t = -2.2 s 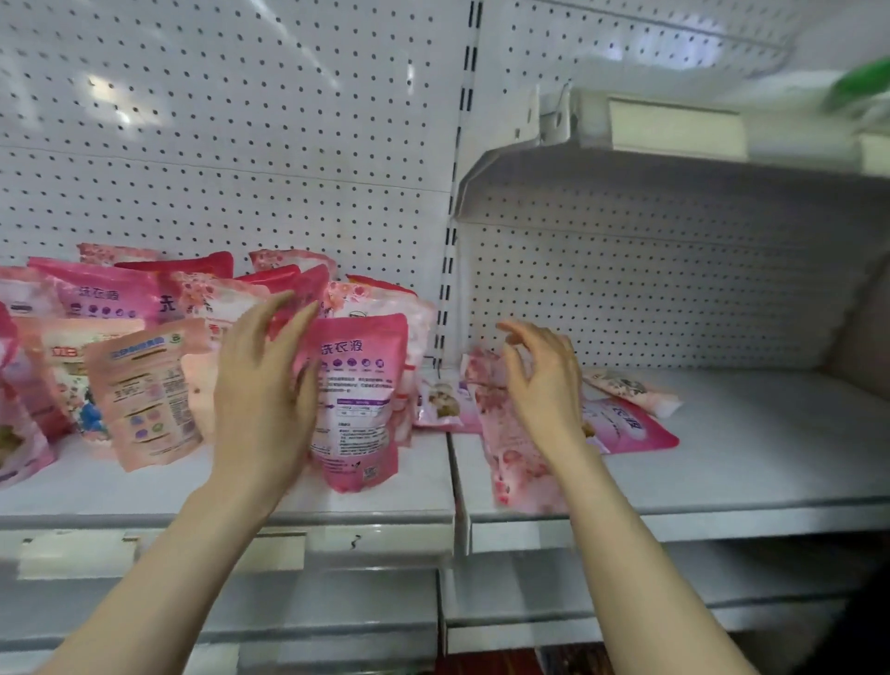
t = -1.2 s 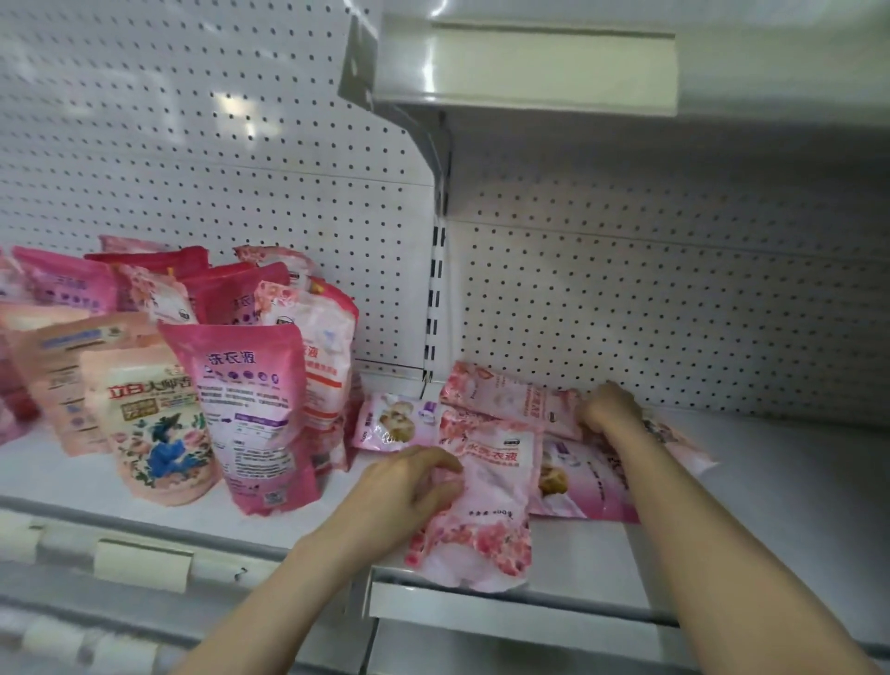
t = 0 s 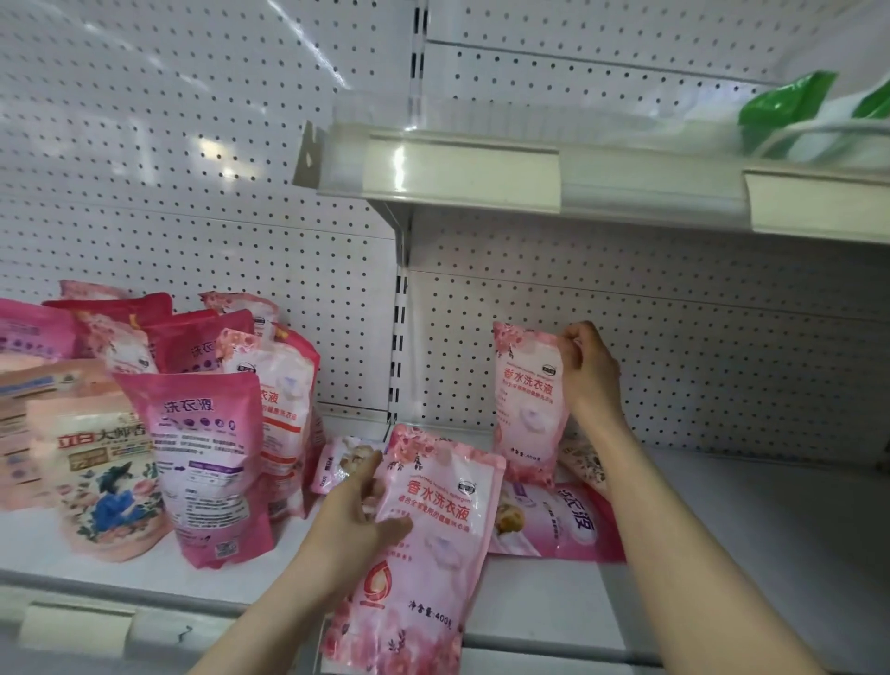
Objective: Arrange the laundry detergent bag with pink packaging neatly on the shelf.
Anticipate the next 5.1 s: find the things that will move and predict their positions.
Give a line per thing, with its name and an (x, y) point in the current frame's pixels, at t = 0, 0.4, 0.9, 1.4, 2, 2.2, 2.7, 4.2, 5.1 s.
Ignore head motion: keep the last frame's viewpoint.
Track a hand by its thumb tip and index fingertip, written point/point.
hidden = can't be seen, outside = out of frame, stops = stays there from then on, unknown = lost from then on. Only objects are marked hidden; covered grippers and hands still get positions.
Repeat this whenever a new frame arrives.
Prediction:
light pink floral detergent pouch: (417, 550) (341, 514) (315, 493) (312, 494) (325, 493) (357, 440) (354, 435) (333, 448) (333, 448)
hot pink detergent pouch: (348, 465) (348, 465) (412, 478) (409, 421) (416, 430) (438, 363) stops
hot pink detergent pouch: (556, 522) (556, 522) (556, 522) (556, 522) (556, 522) (556, 522) (537, 525) (472, 467) (445, 469)
small peach detergent pouch: (581, 459) (581, 459) (581, 459) (581, 459) (581, 459) (581, 459) (581, 459) (593, 470) (573, 524)
left hand: (409, 526)/(384, 447) (329, 471)/(327, 455) (285, 468)/(277, 447) (280, 457)/(274, 435) (288, 439)/(289, 436) (319, 400)/(310, 421) (367, 466)/(376, 415) (456, 474)/(425, 419) (431, 472)/(407, 421)
right hand: (566, 336)/(560, 344) (550, 386)/(563, 345) (440, 464)/(463, 445) (402, 350)/(405, 326) (432, 379)/(436, 345) (523, 411)/(532, 378) (605, 508)/(629, 525) (591, 494)/(596, 479) (604, 518)/(634, 505)

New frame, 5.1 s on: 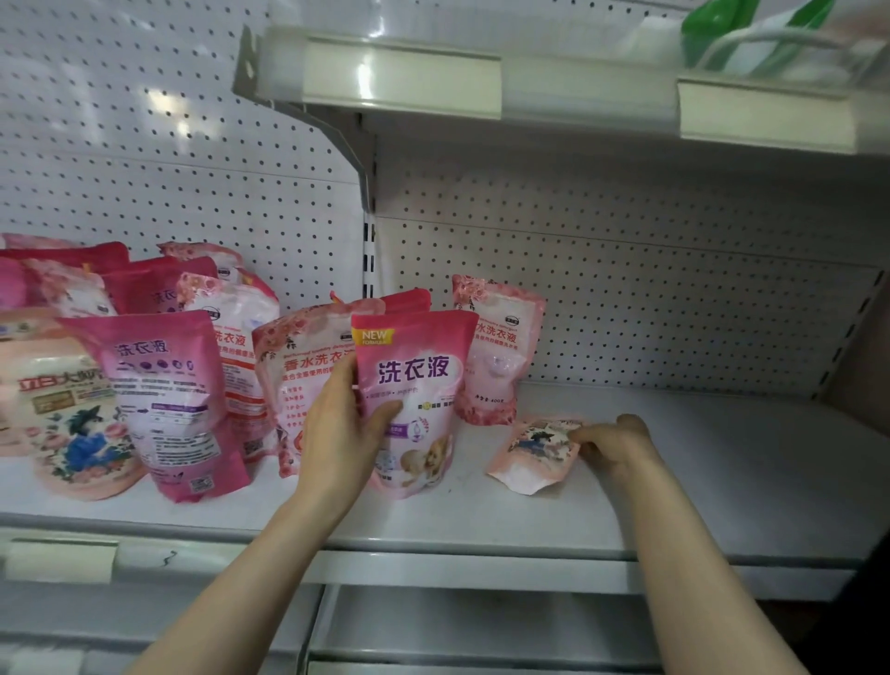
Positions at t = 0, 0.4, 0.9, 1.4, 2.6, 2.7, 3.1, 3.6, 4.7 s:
small peach detergent pouch: (538, 454) (545, 391) (501, 409) (513, 417) (143, 599) (78, 610) outside outside outside
small peach detergent pouch: (70, 415) (70, 415) (70, 415) (70, 415) outside outside outside outside outside
left hand: (400, 403)/(375, 356) (401, 409)/(367, 362) (396, 419)/(367, 372) (363, 447)/(341, 397) outside outside outside outside outside
right hand: (565, 445)/(593, 434) (576, 357)/(576, 344) (521, 395)/(531, 379) (509, 422)/(521, 410) (191, 586)/(239, 548) (132, 592)/(188, 547) outside outside outside

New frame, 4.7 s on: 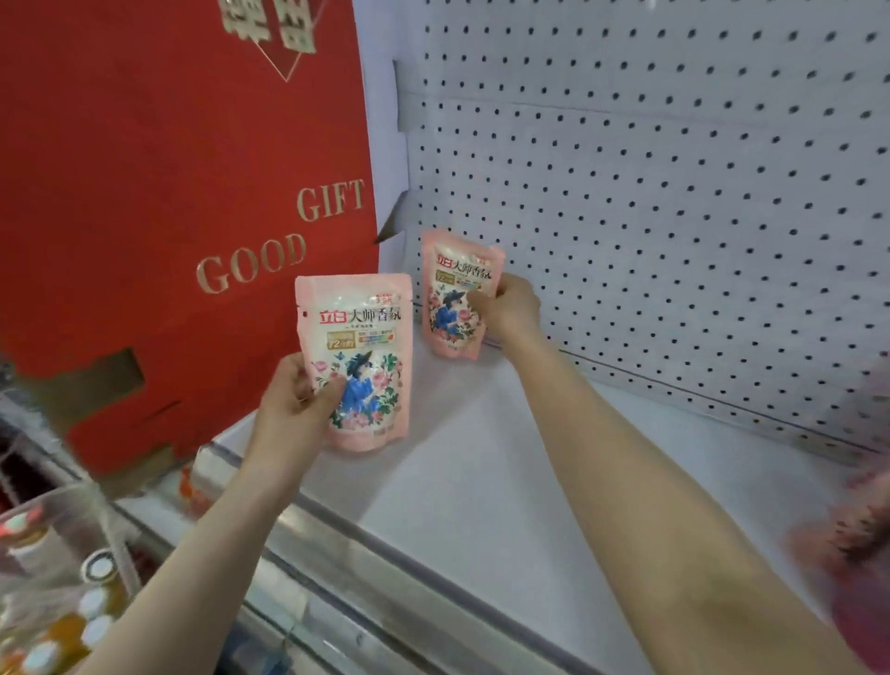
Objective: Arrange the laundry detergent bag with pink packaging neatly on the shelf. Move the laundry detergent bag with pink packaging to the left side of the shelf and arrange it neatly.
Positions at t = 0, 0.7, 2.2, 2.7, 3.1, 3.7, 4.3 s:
small peach detergent pouch: (458, 295) (430, 238) stops
small peach detergent pouch: (356, 362) (399, 342) (433, 298) stops
small peach detergent pouch: hidden hidden outside outside (728, 458) (705, 443) (730, 456)
hot pink detergent pouch: outside outside outside outside outside (869, 435) (855, 401)
left hand: (339, 376)/(330, 360) (380, 351)/(377, 336) (534, 485)/(558, 463) outside/(881, 476) (687, 405)/(690, 423) (678, 397)/(678, 417) outside
right hand: (473, 298)/(469, 287) (421, 266)/(420, 280) (761, 579)/(759, 528) outside outside outside unknown

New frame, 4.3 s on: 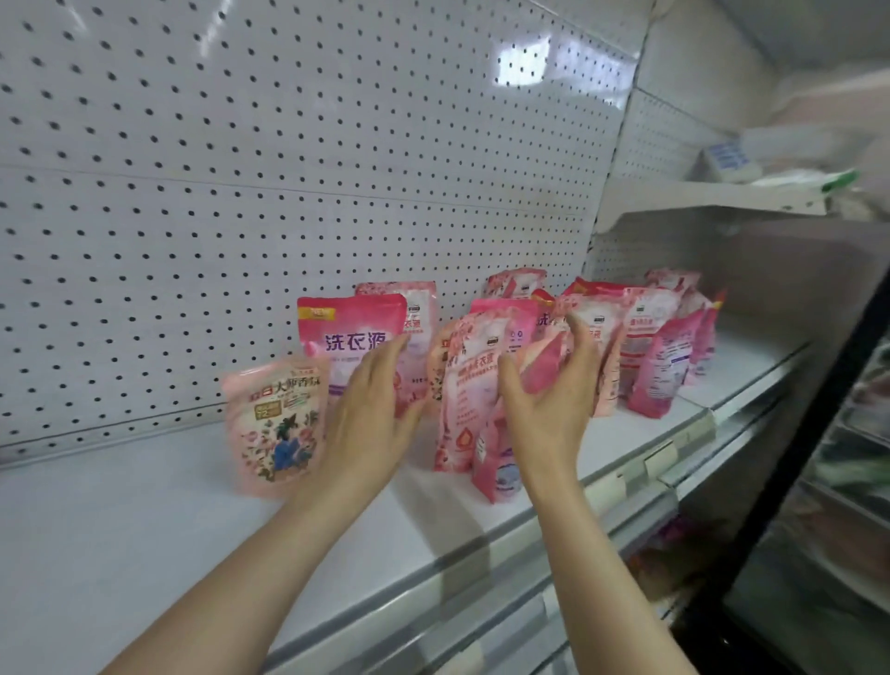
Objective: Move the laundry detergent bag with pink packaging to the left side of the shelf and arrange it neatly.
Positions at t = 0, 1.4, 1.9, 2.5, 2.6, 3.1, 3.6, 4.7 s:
small peach detergent pouch: (278, 425) (275, 416) (284, 432) (253, 473) (210, 488) outside outside outside
hot pink detergent pouch: (512, 418) (447, 376) stops
small peach detergent pouch: hidden (524, 409) (485, 450) (460, 468) (421, 478) (81, 464) outside outside
left hand: (426, 397)/(406, 334) (342, 417)/(346, 373) (261, 436)/(250, 417) (227, 482)/(229, 458) (184, 501)/(186, 471) outside outside outside
right hand: (508, 352)/(570, 312) (526, 342)/(521, 317) (467, 378)/(467, 379) (462, 453)/(465, 441) (427, 460)/(431, 447) (86, 420)/(83, 416) outside outside

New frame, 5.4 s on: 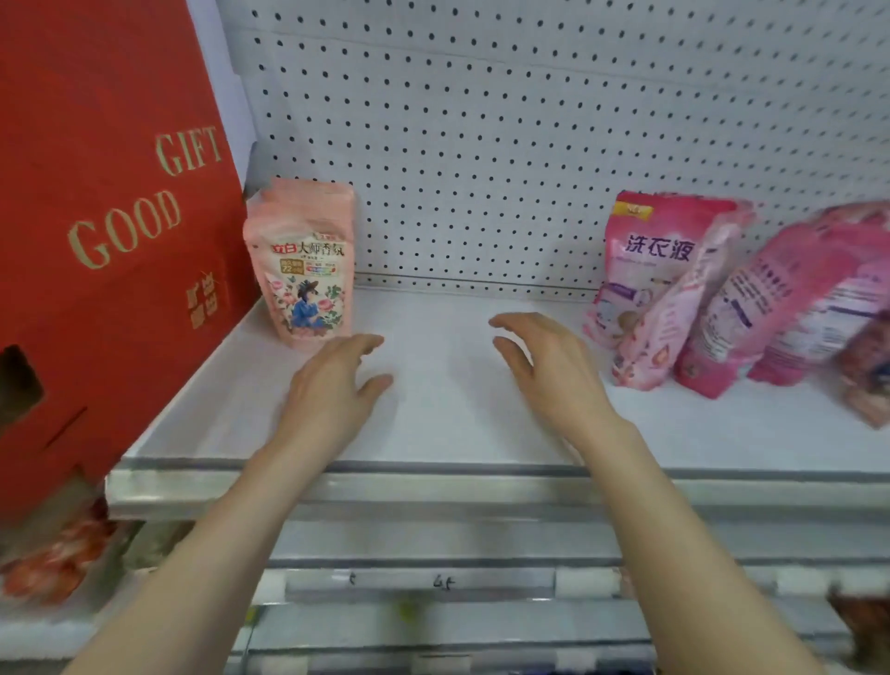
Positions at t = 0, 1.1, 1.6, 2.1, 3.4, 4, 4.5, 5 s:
small peach detergent pouch: (868, 376) (809, 351) (766, 352) (807, 366) (493, 363) (243, 359) (242, 360) (282, 342)
small peach detergent pouch: hidden outside outside outside (708, 404) (333, 287) (312, 287) (269, 230)
left hand: (386, 375)/(378, 339) outside outside outside (518, 379)/(515, 363) (224, 355)/(214, 339) (218, 350)/(212, 337) (271, 356)/(226, 311)
right hand: (501, 341)/(495, 322) outside outside outside (743, 370)/(743, 354) (341, 257)/(336, 235) (301, 256)/(303, 234) (287, 259)/(298, 265)

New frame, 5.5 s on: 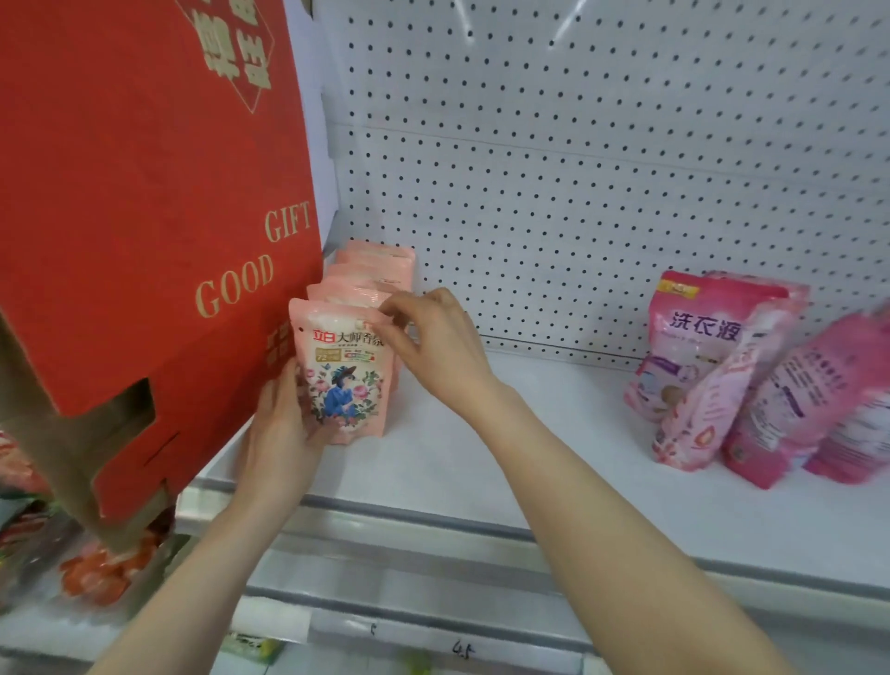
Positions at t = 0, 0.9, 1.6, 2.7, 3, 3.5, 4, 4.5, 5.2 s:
light pink floral detergent pouch: (723, 390) (773, 388) (693, 377) (720, 380) (761, 368) (746, 384) stops
hot pink detergent pouch: (795, 401) (834, 406) (820, 416) outside outside outside outside outside outside
hot pink detergent pouch: (859, 425) (859, 425) (859, 425) (859, 425) (859, 425) outside outside outside outside
left hand: (336, 426)/(304, 358) (735, 438)/(703, 389) (681, 422)/(659, 384) (754, 420)/(688, 374) (818, 456)/(807, 382) outside/(842, 390) outside outside outside
right hand: (375, 322)/(383, 322) (786, 444)/(812, 398) (782, 433)/(788, 401) outside outside outside outside outside outside

